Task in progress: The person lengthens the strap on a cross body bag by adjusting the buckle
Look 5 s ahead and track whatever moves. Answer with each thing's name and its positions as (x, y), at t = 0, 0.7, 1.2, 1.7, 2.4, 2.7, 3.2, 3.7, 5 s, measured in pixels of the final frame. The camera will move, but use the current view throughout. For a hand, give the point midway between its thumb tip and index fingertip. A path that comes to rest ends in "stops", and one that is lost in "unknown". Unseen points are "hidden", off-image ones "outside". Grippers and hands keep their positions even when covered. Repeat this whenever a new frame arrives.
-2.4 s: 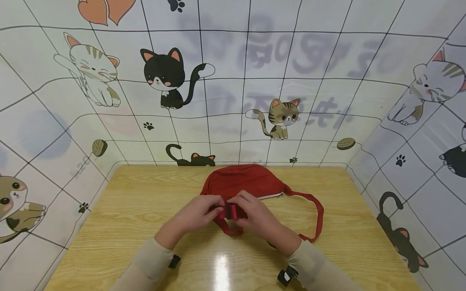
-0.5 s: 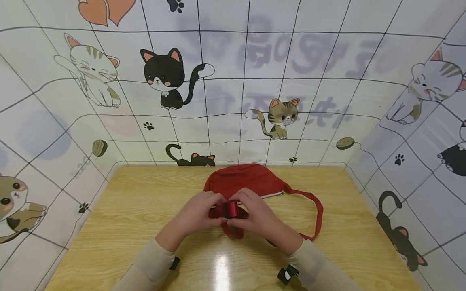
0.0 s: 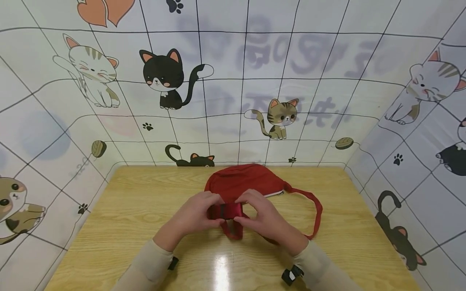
left hand: (227, 215) (226, 216) (222, 215) (220, 215) (219, 215) (220, 215) (219, 215) stops
right hand: (237, 212) (230, 215) (238, 212) (246, 211) (245, 211) (239, 211) (243, 213) (255, 220) (253, 212)

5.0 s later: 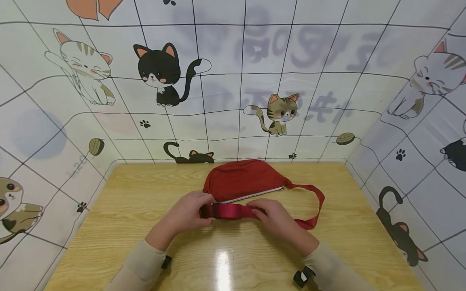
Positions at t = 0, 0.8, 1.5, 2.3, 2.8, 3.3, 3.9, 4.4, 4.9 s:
left hand: (216, 214) (215, 215) (214, 214) (209, 213) (210, 213) (214, 211) (208, 212) (203, 208) (186, 201)
right hand: (252, 209) (249, 212) (255, 206) (268, 204) (265, 205) (221, 211) (216, 209) (221, 206) (227, 206)

